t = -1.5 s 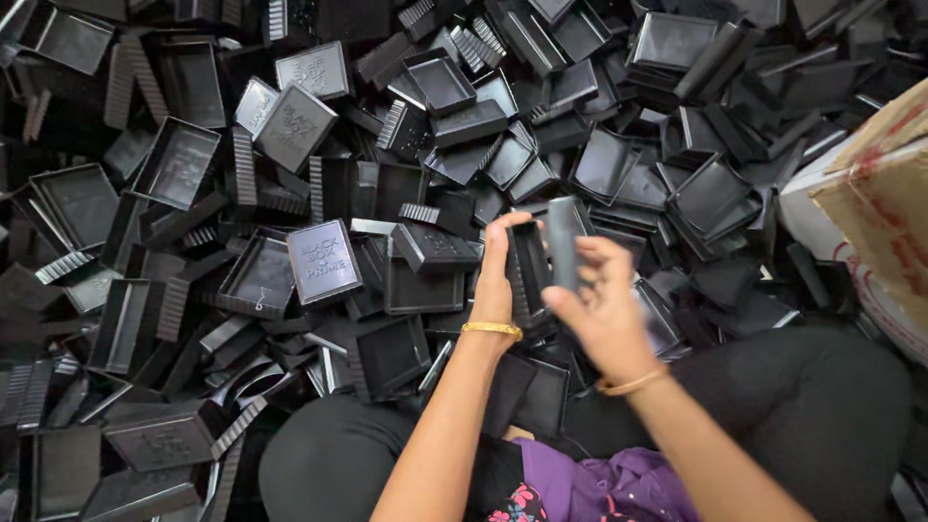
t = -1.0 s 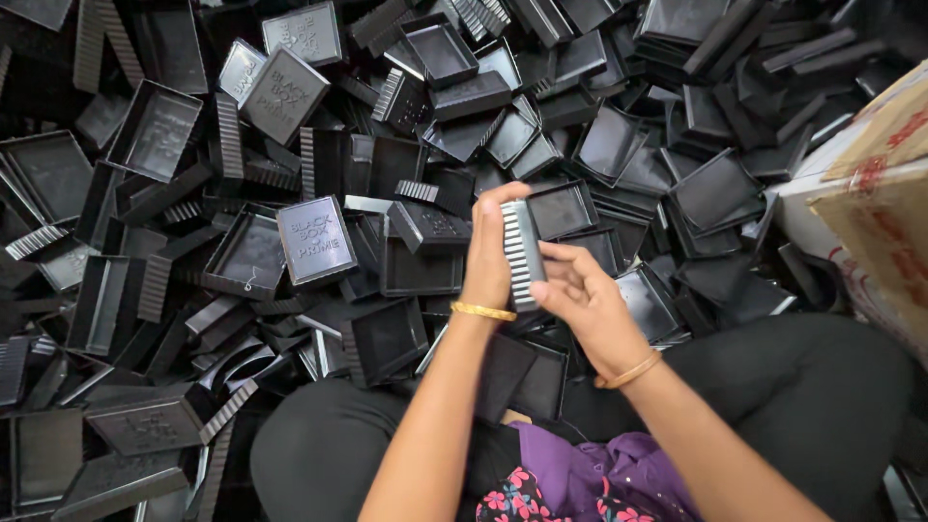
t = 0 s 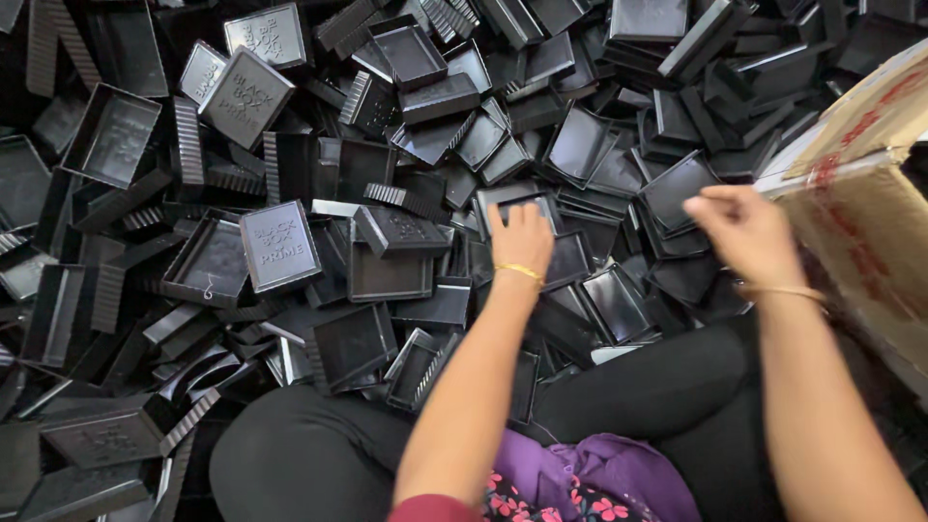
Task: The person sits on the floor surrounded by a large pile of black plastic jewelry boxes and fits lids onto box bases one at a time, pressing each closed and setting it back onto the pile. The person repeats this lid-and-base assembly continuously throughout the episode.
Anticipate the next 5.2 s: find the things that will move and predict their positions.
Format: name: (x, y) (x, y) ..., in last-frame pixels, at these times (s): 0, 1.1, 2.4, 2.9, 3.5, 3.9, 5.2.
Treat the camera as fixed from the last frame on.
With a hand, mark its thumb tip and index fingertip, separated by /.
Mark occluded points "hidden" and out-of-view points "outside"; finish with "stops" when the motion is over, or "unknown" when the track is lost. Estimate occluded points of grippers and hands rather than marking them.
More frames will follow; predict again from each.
black ribbed box lid: (519, 207) (427, 275) (467, 293) hidden hidden hidden hidden
black box base: (679, 191) (487, 244) (475, 287) hidden hidden hidden hidden
black ribbed box lid: (452, 384) (452, 384) (452, 384) (448, 396) (481, 264) (494, 280) (490, 287)
black box base: hidden hidden hidden hidden (624, 238) (549, 301) (496, 296)
left hand: (548, 220)/(543, 212) (405, 211)/(445, 197) (416, 226)/(437, 246) (461, 393)/(465, 353) (446, 204)/(491, 197) (466, 218)/(515, 229) (465, 233)/(501, 235)
right hand: (691, 203)/(708, 188) (488, 295)/(522, 257) (468, 351)/(492, 341) (795, 208)/(764, 173) (653, 240)/(657, 236) (548, 265)/(528, 263) (490, 318)/(483, 284)

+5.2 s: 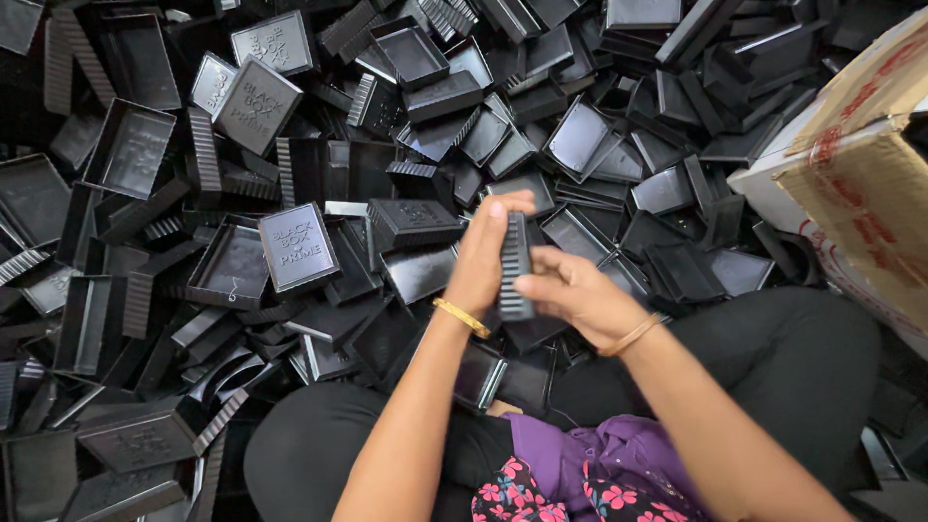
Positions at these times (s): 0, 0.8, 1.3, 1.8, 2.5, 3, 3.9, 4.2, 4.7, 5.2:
black ribbed box lid: (576, 236) (576, 236) (529, 207) (490, 239) (496, 263) hidden hidden hidden hidden hidden
black box base: hidden hidden (692, 243) (517, 232) (506, 255) hidden hidden hidden hidden hidden
black ribbed box lid: hidden hidden hidden hidden hidden (480, 257) (504, 238) (512, 255) (511, 277) hidden
black box base: hidden hidden hidden hidden hidden hidden (559, 225) (527, 248) (518, 266) hidden
left hand: (495, 206)/(526, 209) (625, 270)/(590, 267) (502, 190)/(505, 160) (468, 191)/(502, 179) (445, 205)/(463, 225) (495, 300)/(503, 291) (466, 196)/(496, 180) (489, 210)/(518, 197) (452, 207)/(477, 233) (514, 263)/(506, 242)
right hand: (520, 285)/(509, 259) (772, 158)/(750, 161) (673, 191)/(707, 154) (521, 281)/(535, 231) (519, 307)/(531, 287) (584, 316)/(572, 274) (565, 252)/(573, 209) (530, 281)/(539, 244) (524, 304)/(544, 279) (598, 257)/(604, 230)

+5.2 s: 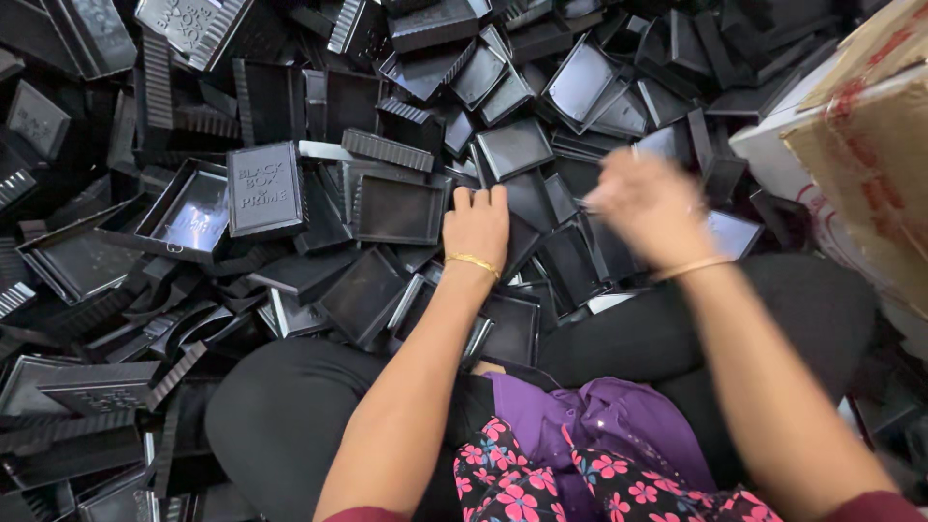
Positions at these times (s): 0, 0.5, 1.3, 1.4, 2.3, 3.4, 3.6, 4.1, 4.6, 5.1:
black ribbed box lid: (508, 232) (485, 168) (494, 192) (497, 209) hidden hidden hidden hidden hidden hidden
black box base: hidden (647, 173) (509, 190) (509, 202) hidden hidden hidden hidden hidden hidden
black ribbed box lid: hidden hidden hidden hidden (604, 236) (478, 206) (483, 213) hidden hidden hidden
black box base: hidden hidden (638, 190) (638, 190) (638, 190) (492, 197) (495, 192) hidden hidden hidden
black ribbed box lid: (387, 149) (387, 149) (387, 149) (387, 149) (387, 149) (387, 149) (387, 149) (416, 129) (463, 147) (439, 167)
black box base: hidden hidden hidden hidden hidden hidden hidden hidden (577, 163) (481, 146)
left hand: (501, 211)/(493, 187) (477, 160)/(469, 117) (457, 119)/(504, 133) (453, 115)/(493, 150) (593, 258)/(594, 252) (452, 128)/(486, 142) (431, 126)/(447, 161) (435, 141)/(413, 92) (457, 86)/(466, 64) (387, 105)/(436, 107)
right hand: (598, 205)/(606, 173) (650, 178)/(694, 176) (517, 237)/(520, 204) (534, 233)/(513, 225) (671, 188)/(651, 160) (506, 234)/(500, 207) (514, 247)/(515, 219) (883, 81)/(834, 63) (578, 143)/(609, 101) (468, 207)/(502, 166)

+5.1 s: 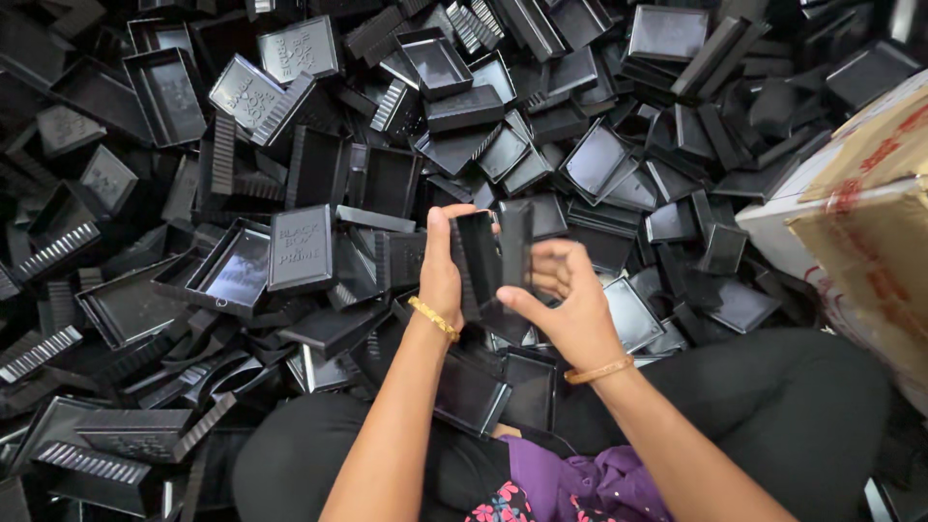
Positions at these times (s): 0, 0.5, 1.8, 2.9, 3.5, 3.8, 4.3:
black ribbed box lid: (476, 264) (479, 294) hidden hidden hidden hidden hidden
black box base: (515, 251) (488, 281) hidden hidden hidden hidden hidden
black ribbed box lid: hidden hidden (446, 269) (725, 241) hidden hidden hidden
black box base: hidden hidden (522, 273) (733, 239) hidden hidden hidden
black ribbed box lid: hidden hidden hidden hidden (504, 325) (514, 306) (493, 287)
black box base: hidden hidden hidden (582, 358) (562, 367) (579, 297) (522, 278)
left hand: (434, 213)/(475, 213) (433, 217)/(452, 241) (397, 218)/(443, 200) (538, 318)/(525, 309) (498, 323)/(502, 315) (505, 278)/(497, 265) (476, 236)/(504, 236)
right hand: (502, 304)/(533, 267) (500, 320)/(501, 289) (517, 310)/(527, 282) (784, 236)/(733, 235) (547, 334)/(550, 328) (558, 313)/(588, 299) (506, 322)/(533, 255)

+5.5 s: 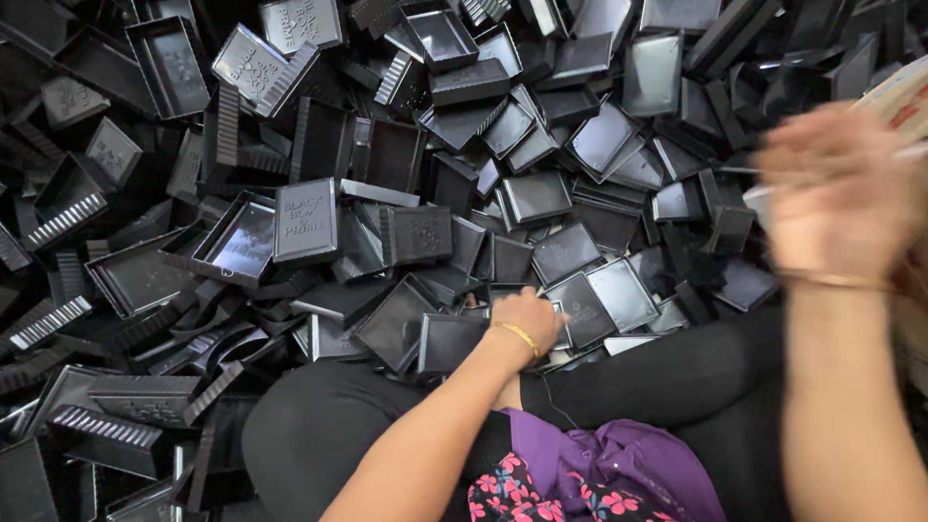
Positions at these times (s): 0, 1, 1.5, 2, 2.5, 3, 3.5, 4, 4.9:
black ribbed box lid: (515, 302) (472, 241) (479, 246) (501, 252) hidden hidden hidden hidden hidden
black box base: hidden (492, 242) (492, 247) (512, 244) hidden hidden hidden hidden hidden
black embossed box lid: (306, 220) (306, 220) (306, 220) (306, 220) (405, 238) (453, 235) (455, 242) (462, 239) (529, 248)
black box base: hidden hidden hidden hidden hidden (564, 263) (566, 237) (487, 228) (541, 241)
left hand: (571, 309)/(551, 303) (462, 190)/(486, 177) (460, 192)/(495, 176) (453, 176)/(453, 192) (378, 186)/(354, 147) (402, 184)/(448, 178) (404, 185)/(450, 188) (423, 175)/(462, 166) (464, 191)/(461, 204)
right hand: (854, 136)/(822, 111) (490, 247)/(499, 225) (487, 245)/(481, 234) (508, 296)/(522, 278) (556, 316)/(536, 256) (548, 300)/(559, 226) (544, 262)/(582, 219) (485, 266)/(504, 204) (589, 266)/(595, 246)

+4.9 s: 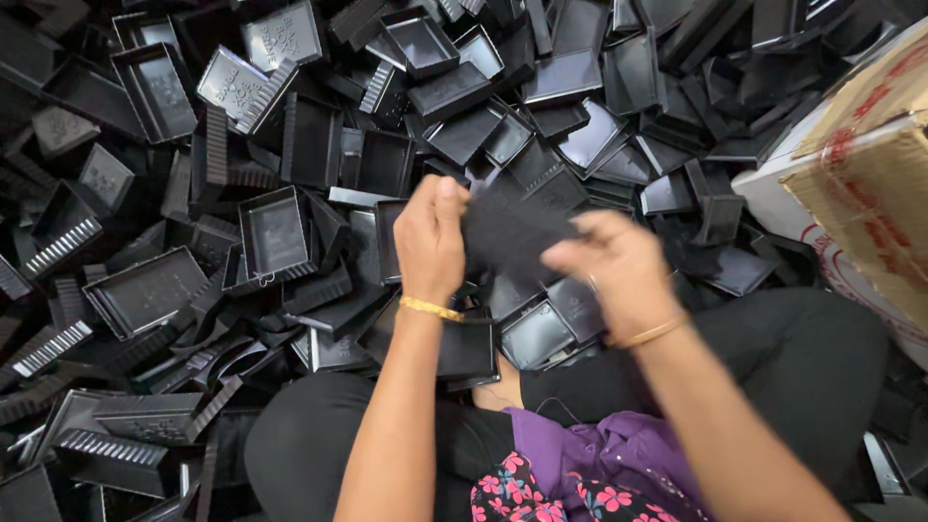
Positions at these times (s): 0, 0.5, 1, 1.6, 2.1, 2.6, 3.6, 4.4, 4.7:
black ribbed box lid: hidden (500, 232) (500, 197) (498, 241) (507, 251) hidden hidden hidden hidden
black box base: hidden hidden (591, 205) (514, 249) (518, 241) hidden hidden hidden hidden
black ribbed box lid: (276, 233) (276, 233) (276, 233) (276, 233) (276, 233) (308, 217) (481, 249) (810, 144) hidden
black box base: hidden hidden hidden hidden hidden hidden (497, 243) (825, 135) hidden
black ribbed box lid: hidden hidden hidden hidden hidden (434, 233) (434, 233) (434, 233) (455, 230)
left hand: (445, 182)/(445, 196) (493, 260)/(494, 214) (493, 194)/(477, 187) (470, 171)/(507, 179) (460, 173)/(479, 206) (353, 183)/(333, 177) (441, 202)/(481, 199) (429, 218)/(417, 213) (422, 216)/(422, 198)
right hand: (575, 250)/(580, 230) (565, 270)/(541, 226) (583, 218)/(591, 183) (522, 256)/(527, 222) (512, 294)/(532, 291) (648, 216)/(641, 204) (504, 280)/(518, 219) (803, 182)/(789, 188) (608, 260)/(611, 226)

